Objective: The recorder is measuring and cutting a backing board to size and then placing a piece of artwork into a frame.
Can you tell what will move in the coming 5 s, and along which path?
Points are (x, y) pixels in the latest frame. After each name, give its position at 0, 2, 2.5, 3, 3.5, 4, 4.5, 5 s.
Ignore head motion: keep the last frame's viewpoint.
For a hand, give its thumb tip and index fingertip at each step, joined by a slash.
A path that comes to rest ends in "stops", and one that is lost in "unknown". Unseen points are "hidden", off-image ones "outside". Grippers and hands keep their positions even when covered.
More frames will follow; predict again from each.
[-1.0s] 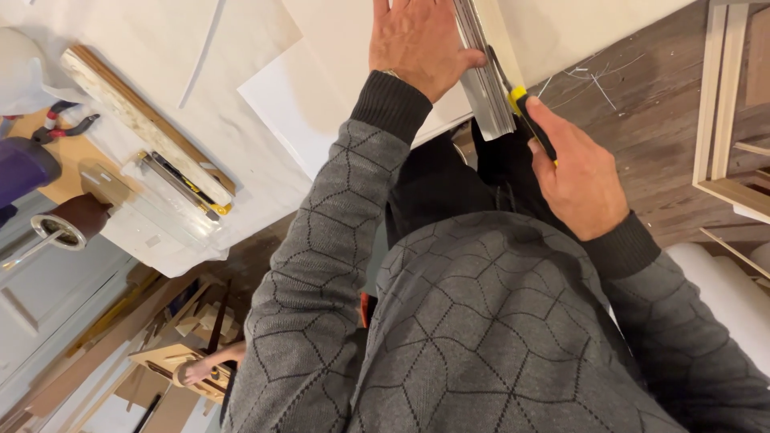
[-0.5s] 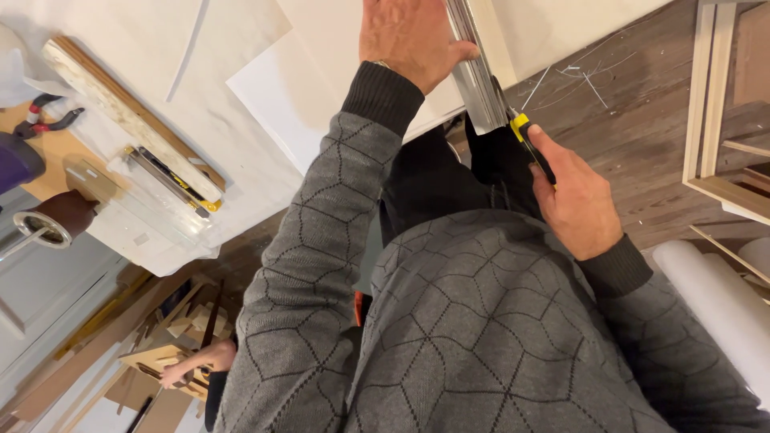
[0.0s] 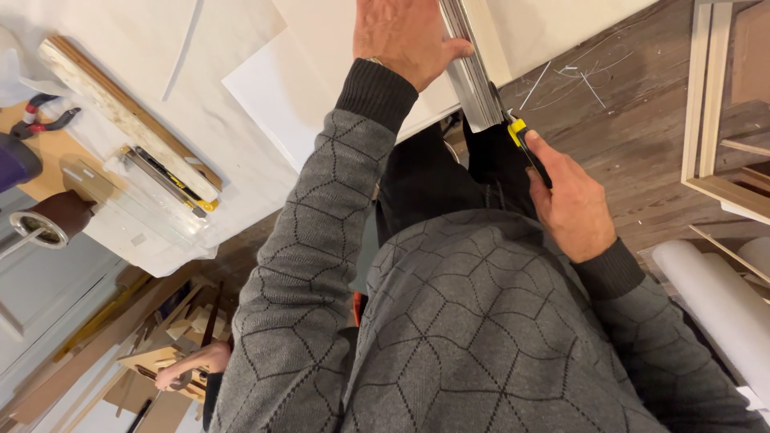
yellow and black utility knife: (523, 140) hidden outside (541, 190) (518, 3) (526, 71) (534, 129) (540, 179)

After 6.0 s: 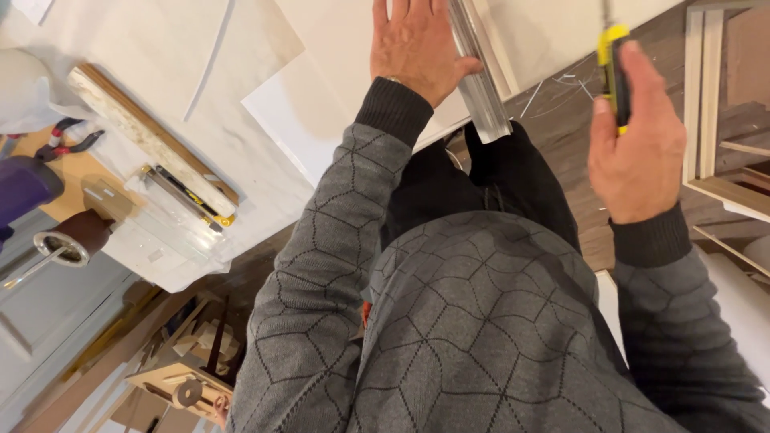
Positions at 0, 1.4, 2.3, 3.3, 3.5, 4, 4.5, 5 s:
yellow and black utility knife: (616, 70) hidden outside stops
long metal straightedge: (474, 65) (474, 65) (474, 65) (429, 52) (478, 44) (249, 114) stops
pink artwork with white backing board: (349, 46) (349, 46) (349, 46) (349, 46) (349, 46) (349, 46) (349, 129) (254, 106)
left hand: (484, 65)/outside (485, 73)/outside (218, 100)/(214, 104) (375, 162)/(371, 129) (358, 163)/(350, 133) (334, 172)/(309, 149) (311, 160)/(301, 141) (237, 177)/(228, 152)

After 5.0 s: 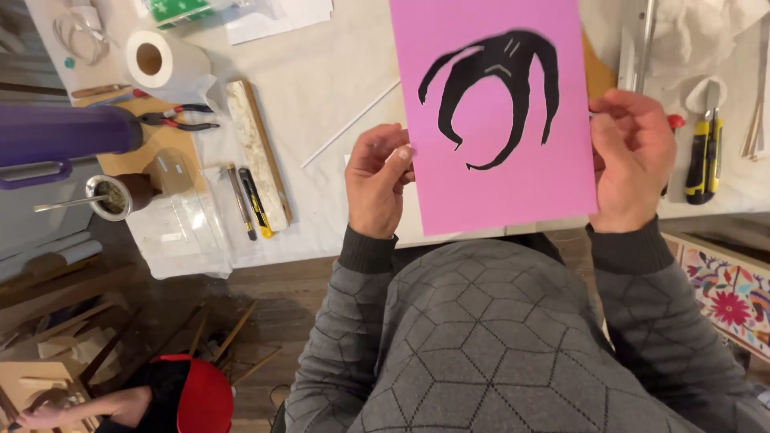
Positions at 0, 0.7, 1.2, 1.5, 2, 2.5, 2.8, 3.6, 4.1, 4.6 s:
pink artwork with white backing board: (496, 102) (502, 92) (472, 86) (215, 136) (310, 173) (321, 157) (297, 164) (259, 199) (253, 203) (279, 209)
wide flat brush with wooden handle: (594, 70) (594, 70) (594, 70) (594, 70) (652, 12) (539, 115) (435, 209) (407, 370) (375, 315) (331, 243)
left hand: (401, 149)/(405, 129) (369, 155)/(416, 129) (399, 201)/(401, 183) (228, 280)/(231, 216) (256, 288)/(261, 231) (257, 250)/(279, 196) (252, 252)/(273, 199) (246, 274)/(267, 221) (253, 281)/(271, 226) (286, 289)/(297, 238)
right hand: (606, 124)/(601, 109) (581, 137)/(579, 104) (607, 149)/(601, 133) (629, 126)/(629, 117) (654, 40)/(677, 21) unknown

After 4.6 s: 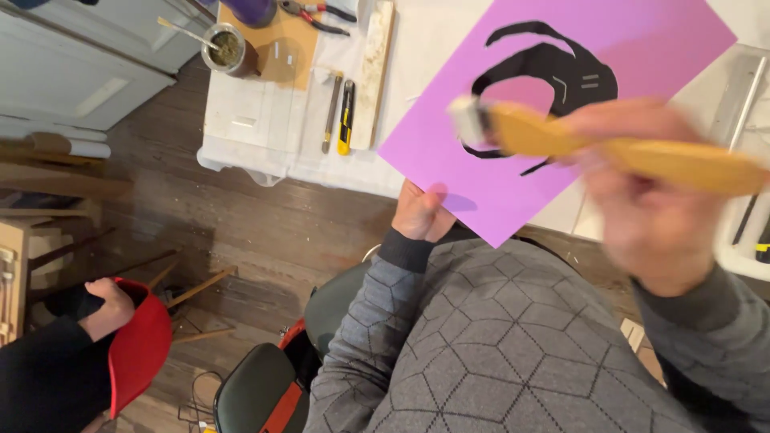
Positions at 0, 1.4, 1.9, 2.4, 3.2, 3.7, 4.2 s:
pink artwork with white backing board: (553, 90) (525, 84) (502, 83) (528, 101) (521, 73) (549, 90) (557, 143)
wide flat brush with wooden handle: (602, 144) hidden outside outside outside outside hidden
left hand: (430, 194)/(453, 154) (424, 186)/(435, 159) (416, 171)/(427, 149) (426, 176)/(440, 156) (457, 144)/(465, 134) (503, 177)/(504, 142) (470, 190)/(476, 158)

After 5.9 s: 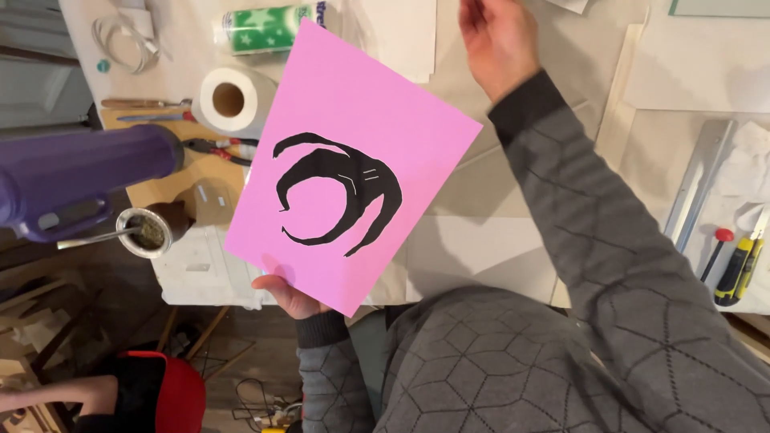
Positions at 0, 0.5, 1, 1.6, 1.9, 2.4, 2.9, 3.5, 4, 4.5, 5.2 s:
pink artwork with white backing board: (346, 171) (322, 209) (325, 322) (348, 346) (346, 321) (339, 272) (368, 204) (534, 232) (585, 215) (545, 238) (546, 226)
light wooden picture frame: hidden (533, 133) (480, 234) (485, 225) (489, 232) (504, 230) (535, 235) (556, 249) (580, 266) stops
left hand: (252, 281)/(282, 235) (243, 337)/(255, 272) outside/(311, 405) outside outside/(335, 407) (296, 403)/(306, 355) (289, 326)/(304, 268) (409, 241)/(424, 216) (437, 225)/(442, 224) (447, 260)/(445, 237) (451, 248)/(451, 227)
right hand: outside (588, 196)/(570, 203) (593, 213)/(601, 207) (569, 158)/(580, 170) (571, 165)/(571, 176) (588, 166)/(585, 179) (612, 167)/(617, 186) (652, 224)/(637, 214) (719, 230)/(707, 227) (637, 249)/(643, 231) (633, 237)/(637, 222)

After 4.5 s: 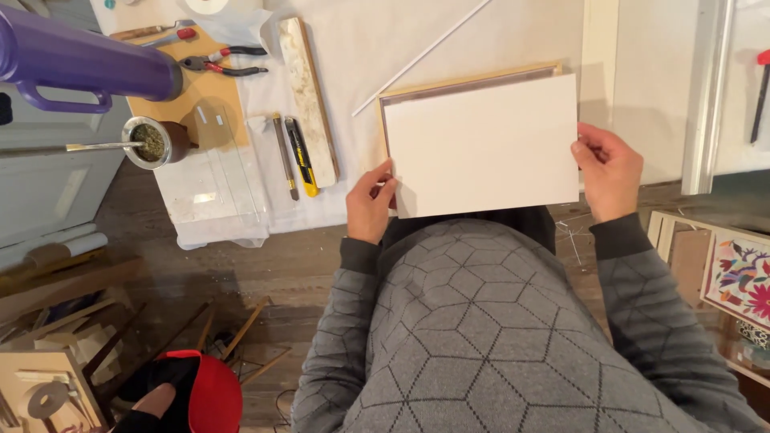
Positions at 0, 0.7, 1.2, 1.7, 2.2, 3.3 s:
pink artwork with white backing board: (484, 147) (487, 138) (485, 138) (485, 140) (483, 136) (486, 119)
light wooden picture frame: (474, 130) (474, 130) (474, 130) (474, 130) (489, 137) (488, 114)
left hand: (394, 181)/(390, 160) (399, 171)/(397, 152) (398, 174)/(395, 148) (400, 175)/(396, 143) (401, 164)/(391, 140) (392, 145)/(372, 137)
right hand: (576, 145)/(579, 126) (576, 138)/(579, 122) (574, 139)/(579, 121) (570, 142)/(577, 124) (568, 142)/(581, 133) (571, 118)/(585, 110)

